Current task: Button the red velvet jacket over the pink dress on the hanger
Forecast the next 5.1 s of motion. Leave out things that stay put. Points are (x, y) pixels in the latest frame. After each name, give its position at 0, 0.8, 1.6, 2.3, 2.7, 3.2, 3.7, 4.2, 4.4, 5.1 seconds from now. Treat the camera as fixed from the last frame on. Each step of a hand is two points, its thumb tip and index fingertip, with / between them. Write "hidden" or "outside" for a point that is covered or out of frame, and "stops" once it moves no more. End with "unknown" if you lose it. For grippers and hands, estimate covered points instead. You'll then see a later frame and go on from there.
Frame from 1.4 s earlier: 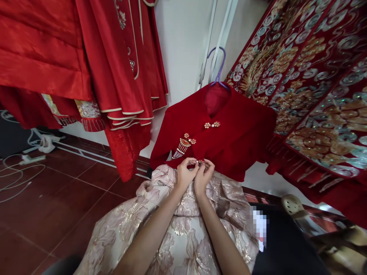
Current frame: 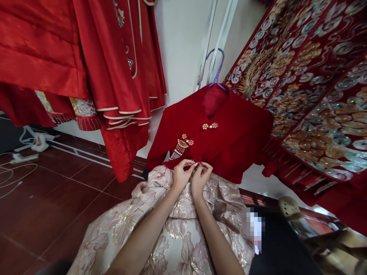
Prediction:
red velvet jacket: (212, 136) (212, 136) (212, 136) (209, 138) (208, 138) (208, 138) (208, 135) (211, 135) (212, 134) (215, 112)
left hand: (196, 165)/(195, 163) (194, 163)/(195, 167) (191, 141)/(194, 140) (196, 141)/(199, 138) (210, 130)/(211, 127) (213, 127)/(211, 127) (212, 123)/(211, 121) (190, 124)/(186, 127) (183, 126)/(180, 130) (178, 112)/(177, 115)
right hand: (201, 166)/(203, 164) (199, 164)/(202, 163) (200, 166)/(203, 166) (197, 168)/(201, 168) (201, 169)/(203, 169) (201, 170)/(203, 170) (201, 167)/(204, 168) (190, 131)/(203, 120) (196, 130)/(215, 117) (222, 143)/(235, 128)

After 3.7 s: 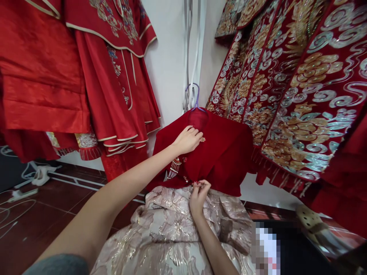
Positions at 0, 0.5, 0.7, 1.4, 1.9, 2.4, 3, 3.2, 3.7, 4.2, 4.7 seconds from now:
red velvet jacket: (201, 151) (199, 150) (198, 149) (198, 130) (194, 130) (192, 147) (155, 177) stops
pink floral brocade dress: (179, 234) (179, 234) (179, 234) (179, 234) (179, 234) (176, 219) (177, 214) (178, 218) (179, 217) (180, 216) (177, 219)
purple hanger: (197, 107) (197, 107) (197, 107) (197, 107) (197, 107) (197, 107) (197, 107) (197, 107) (197, 107) (193, 109) (189, 109)
left hand: (200, 140)/(200, 139) (182, 144)/(179, 147) (176, 146)/(174, 150) (170, 134)/(170, 136) (173, 132)/(168, 136) (174, 130)/(167, 132) (164, 130)/(162, 134) (153, 140)/(156, 140) (164, 141)/(164, 143) (181, 134)/(183, 141) (174, 137)/(177, 143)
right hand: (197, 184)/(200, 184) (180, 151)/(191, 139) (186, 149)/(201, 136) (212, 158)/(221, 143) (237, 127)/(247, 123) (239, 117)/(245, 135) (234, 129)/(240, 129) (235, 141)/(237, 142) (238, 162)/(237, 160) (249, 160)/(228, 156) (292, 137)/(259, 137)

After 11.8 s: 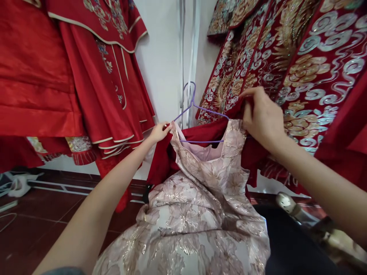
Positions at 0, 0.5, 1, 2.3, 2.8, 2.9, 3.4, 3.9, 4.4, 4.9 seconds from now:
red velvet jacket: (204, 133) (203, 135) (215, 132) (202, 148) stops
left hand: (172, 126)/(173, 127) (171, 130)/(170, 129) (161, 128)/(160, 128) (196, 146)/(195, 139) (195, 147)/(197, 144) (197, 148)/(197, 145) (201, 144)/(197, 143) stops
right hand: (250, 104)/(246, 93) (233, 128)/(231, 116) (203, 141)/(202, 124) (205, 141)/(202, 139) (205, 141)/(200, 140) (206, 141)/(201, 140) (204, 141)/(202, 138) (202, 142)/(206, 136) stops

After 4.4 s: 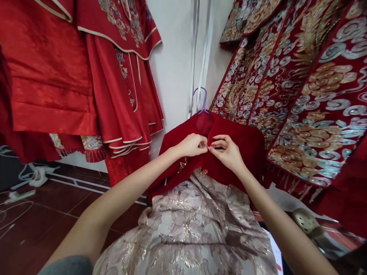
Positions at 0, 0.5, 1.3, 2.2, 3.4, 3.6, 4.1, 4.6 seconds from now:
left hand: (206, 150)/(206, 150) (208, 150)/(207, 150) (209, 146)/(205, 142) (199, 162)/(202, 170) (196, 166)/(184, 161) (190, 165)/(186, 161) stops
right hand: (209, 148)/(214, 139) (210, 148)/(215, 138) (208, 163)/(215, 147) (208, 174)/(211, 167) (199, 177)/(201, 175) (196, 173)/(197, 170) (190, 164)/(191, 162) (190, 163)/(191, 162)

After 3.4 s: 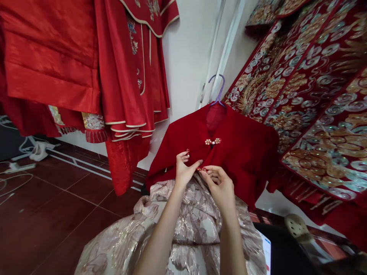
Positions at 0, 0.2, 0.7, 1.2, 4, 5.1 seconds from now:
left hand: (200, 160)/(187, 153) (194, 158)/(190, 153) (190, 156)/(189, 153) (191, 159)/(191, 155) (228, 193)/(227, 181) (203, 178)/(198, 182)
right hand: (203, 172)/(205, 169) (200, 167)/(201, 164) (195, 157)/(195, 155) (195, 156)/(195, 155) (197, 197)/(199, 200) (203, 188)/(202, 177)

